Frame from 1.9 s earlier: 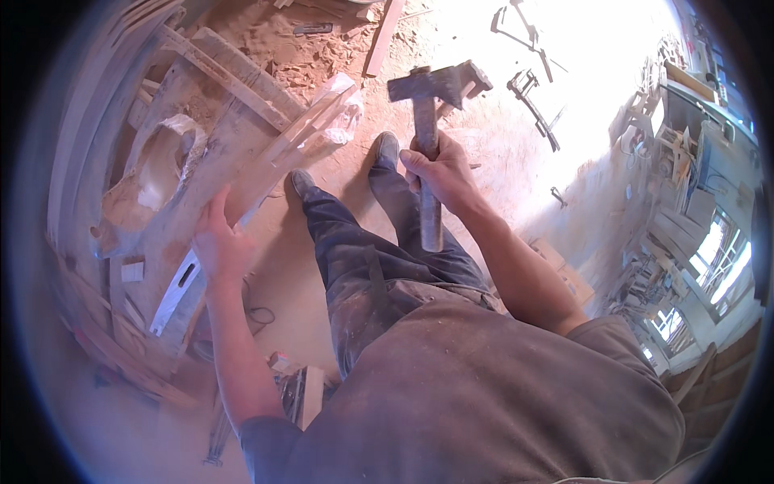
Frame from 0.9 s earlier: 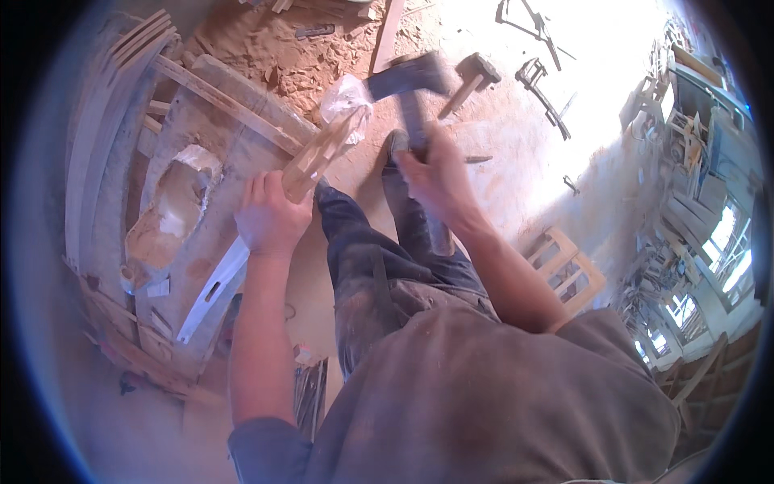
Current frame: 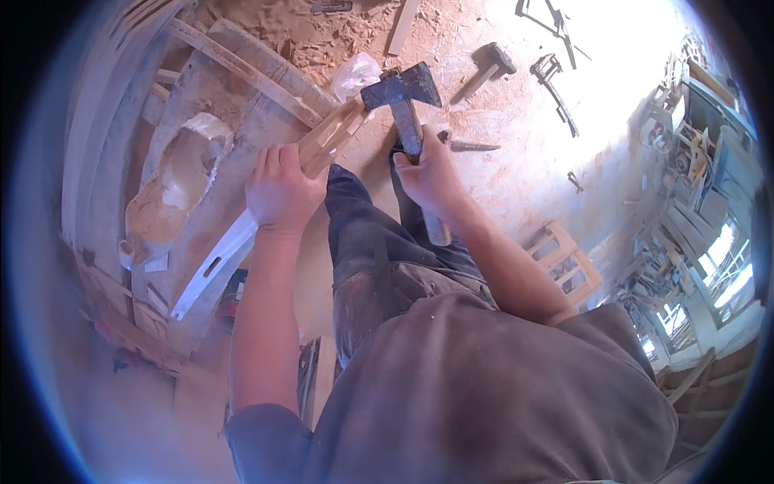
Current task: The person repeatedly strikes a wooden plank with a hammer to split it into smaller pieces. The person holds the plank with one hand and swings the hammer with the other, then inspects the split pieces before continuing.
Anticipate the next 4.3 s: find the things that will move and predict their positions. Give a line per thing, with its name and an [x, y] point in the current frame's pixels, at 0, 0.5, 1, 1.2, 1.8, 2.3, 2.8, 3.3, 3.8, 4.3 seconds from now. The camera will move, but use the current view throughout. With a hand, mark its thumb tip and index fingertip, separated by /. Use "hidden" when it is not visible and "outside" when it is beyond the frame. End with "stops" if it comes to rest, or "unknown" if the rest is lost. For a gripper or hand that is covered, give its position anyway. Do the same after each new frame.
hatchet-style hammer with wooden handle: [408, 123] [426, 114] [444, 124] [467, 101] [402, 121] [399, 128] [393, 140] [398, 140] [411, 181] [271, 175]
slotted wooden plank with forked end: [266, 200] [267, 203] [265, 205] [265, 205] [265, 206] [260, 204] [257, 208] [259, 207] [258, 203] [209, 278]
left hand: [319, 164]/[299, 152] [321, 169]/[299, 160] [325, 166]/[299, 156] [321, 168]/[298, 154] [311, 163]/[292, 150] [317, 166]/[294, 158] [315, 166]/[293, 156] [313, 172]/[292, 148] [253, 239]/[229, 204] [205, 327]/[203, 292]
right hand: [405, 154]/[419, 145] [415, 155]/[424, 145] [404, 167]/[421, 155] [424, 141]/[435, 138] [406, 150]/[420, 140] [398, 160]/[413, 147] [390, 172]/[401, 160] [388, 181]/[399, 174] [394, 211]/[398, 207] [266, 204]/[280, 187]

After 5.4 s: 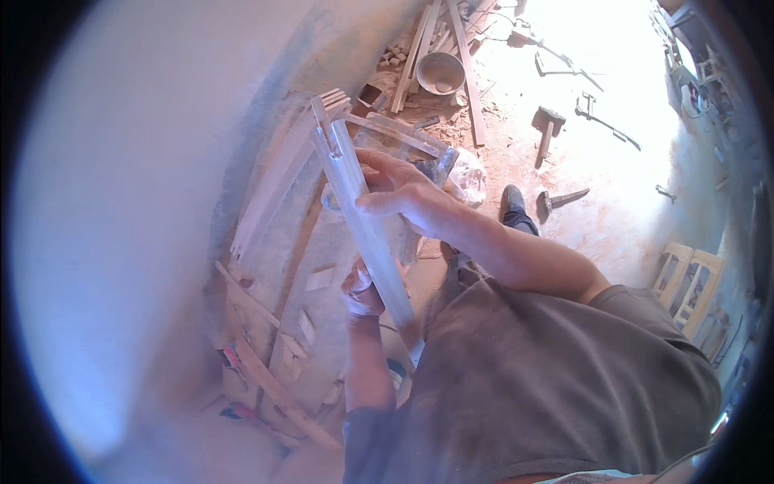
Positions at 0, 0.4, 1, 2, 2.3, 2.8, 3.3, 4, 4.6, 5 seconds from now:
hatchet-style hammer with wooden handle: [431, 173] hidden hidden hidden hidden hidden hidden hidden [417, 206] [444, 203]
slotted wooden plank with forked end: [370, 236] [374, 229] [375, 230] [391, 220] [391, 222] [393, 222] [392, 231] [392, 228] [369, 245] [381, 241]
left hand: [357, 269]/[385, 238] [357, 261]/[373, 253] [370, 263]/[353, 241] [394, 256]/[363, 241] [393, 255]/[361, 240] [395, 253]/[365, 235] [388, 254]/[363, 239] [382, 240]/[370, 229] [354, 258]/[371, 256] [366, 256]/[372, 253]
right hand: [357, 206]/[337, 153] [369, 194]/[354, 132] [396, 177]/[384, 126] [398, 160]/[392, 122] [397, 161]/[394, 120] [403, 157]/[402, 123] [441, 178]/[438, 167] [413, 231]/[412, 238] [405, 229]/[427, 231] [454, 230]/[454, 230]

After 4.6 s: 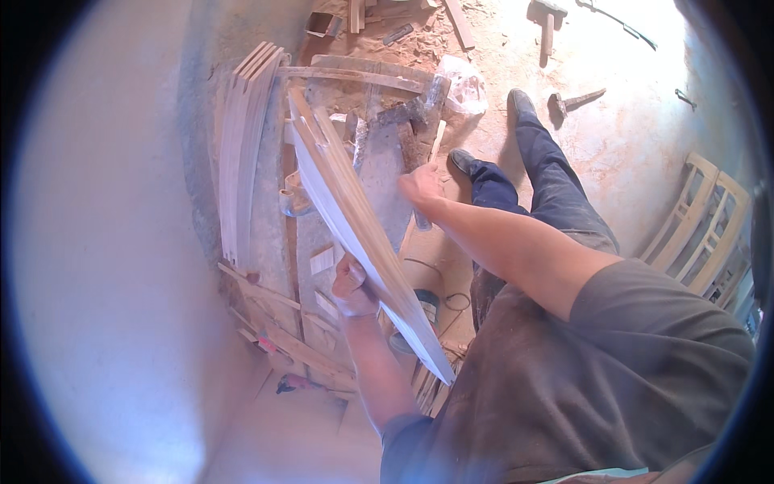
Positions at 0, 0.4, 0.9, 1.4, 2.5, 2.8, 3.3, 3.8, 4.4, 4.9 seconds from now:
hatchet-style hammer with wooden handle: [410, 149] [443, 144] [548, 106] [534, 87] [498, 60] [491, 63] [480, 64] [476, 54] [573, 46] [521, 67]
slotted wooden plank with forked end: [360, 236] [376, 218] [410, 144] [411, 162] [413, 161] [410, 157] [408, 156] stops
left hand: [346, 265]/[368, 243] [362, 247]/[369, 232] [418, 146]/[385, 128] [416, 162]/[398, 132] [426, 147]/[404, 133] [439, 90]/[422, 93] [438, 93]/[424, 93] stops
right hand: [402, 180]/[429, 173] [462, 176]/[462, 175] [542, 129]/[549, 133] [537, 111]/[541, 114] [510, 80]/[514, 66] [506, 84]/[510, 72] [504, 85]/[507, 70] [498, 76]/[504, 62] stops

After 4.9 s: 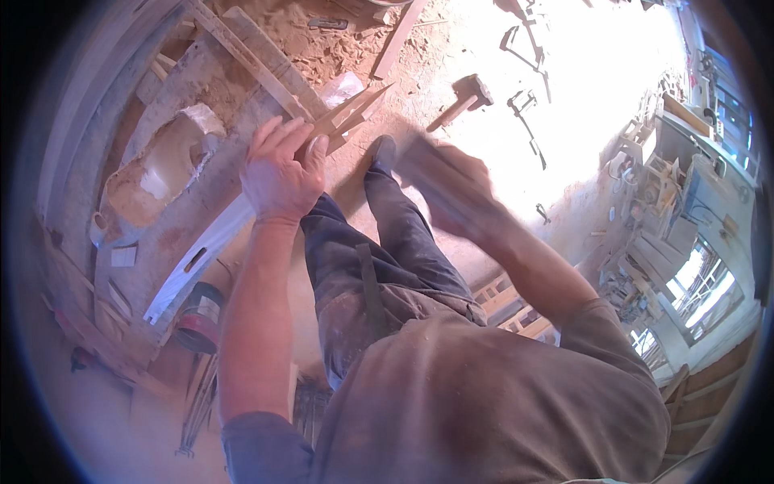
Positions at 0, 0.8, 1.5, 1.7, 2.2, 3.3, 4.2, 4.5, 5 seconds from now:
hatchet-style hammer with wooden handle: [438, 181] [437, 138] [444, 116] [406, 119] [435, 98] [404, 119] [412, 135] [429, 169] [428, 214]
slotted wooden plank with forked end: [252, 191] [253, 193] [260, 186] [265, 185] [270, 177] [260, 184] [248, 192] [243, 184] [260, 162]
left hand: [320, 139]/[309, 127] [320, 137]/[305, 125] [321, 140]/[306, 131] [318, 139]/[301, 132] [315, 144]/[298, 135] [319, 144]/[300, 136] [315, 151]/[305, 125] [311, 159]/[297, 121] [285, 125]/[283, 114]
right hand: [415, 179]/[421, 169] [424, 172]/[433, 147] [431, 147]/[429, 155] [412, 143]/[413, 148] [434, 128]/[430, 134] [404, 147]/[406, 154] [400, 160]/[402, 172] [416, 189]/[417, 201] [416, 228]/[414, 237]

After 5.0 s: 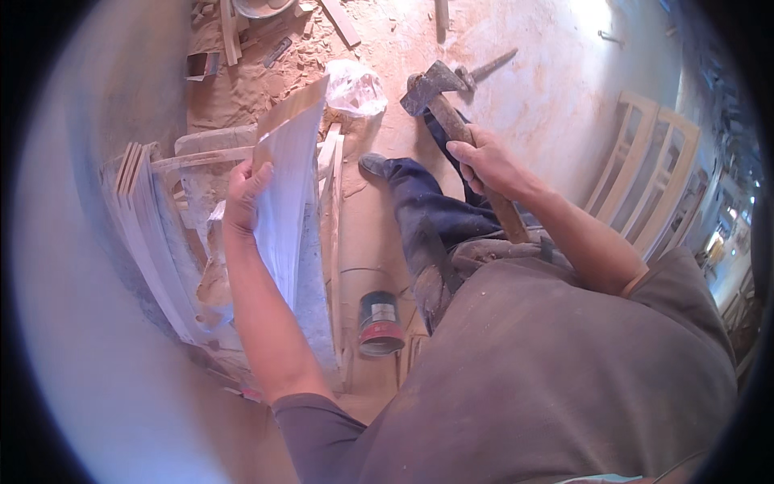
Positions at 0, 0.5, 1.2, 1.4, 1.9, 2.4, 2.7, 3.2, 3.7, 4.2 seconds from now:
hatchet-style hammer with wooden handle: [451, 123] [450, 145] [439, 139] [416, 118] [355, 74] [370, 35] [368, 48] [361, 69] [360, 93] [365, 86]
slotted wooden plank with forked end: [283, 200] [270, 207] [287, 220] [290, 229] [290, 220] stops
left hand: [268, 167]/[274, 155] [246, 157]/[262, 152] [309, 156]/[280, 161] [316, 153]/[288, 159] [304, 149]/[291, 151] [308, 154]/[290, 151] stops
right hand: [450, 145]/[457, 153] [450, 169]/[458, 175] [438, 166]/[447, 172] [416, 146]/[430, 152] [375, 100]/[383, 93] [377, 78]/[382, 73] [381, 81]/[391, 68] [383, 91]/[389, 78] [382, 114]/[389, 98] [387, 113]/[394, 98]

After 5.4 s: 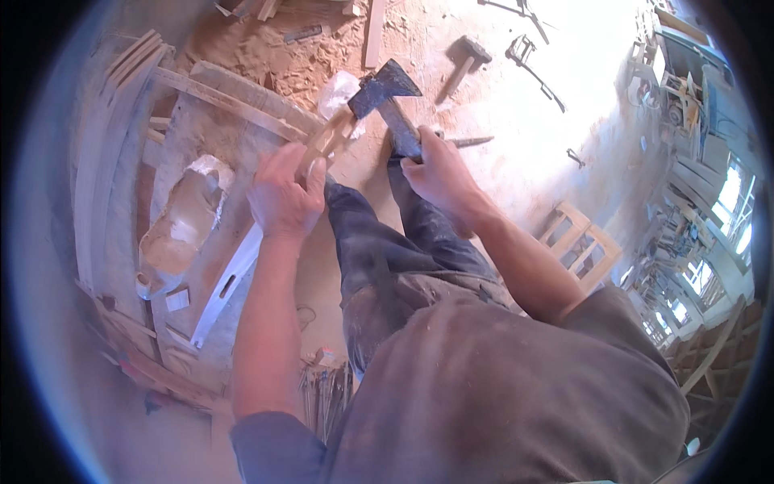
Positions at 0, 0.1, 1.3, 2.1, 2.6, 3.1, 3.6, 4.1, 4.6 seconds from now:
hatchet-style hammer with wooden handle: [398, 122] [421, 114] [337, 189] [338, 249] [278, 191] [406, 200] [430, 146] [398, 132] [408, 118]
slotted wooden plank with forked end: [269, 214] [268, 212] [248, 208] [233, 303] [247, 238] [253, 218] [267, 225] [274, 224] [279, 215]
left hand: [320, 162]/[304, 148] [320, 161]/[303, 147] [246, 264]/[212, 231] [222, 346]/[241, 310] [248, 286]/[219, 257] [254, 243]/[224, 220] [258, 254]/[237, 233] [267, 241]/[258, 213] [281, 224]/[267, 198]
right hand: [409, 157]/[417, 144] [406, 158]/[415, 147] [322, 219]/[327, 219] [233, 332]/[246, 168] [265, 225]/[293, 208] [408, 238]/[413, 235] [415, 172]/[427, 167] [399, 157]/[411, 145] [405, 145]/[418, 133]

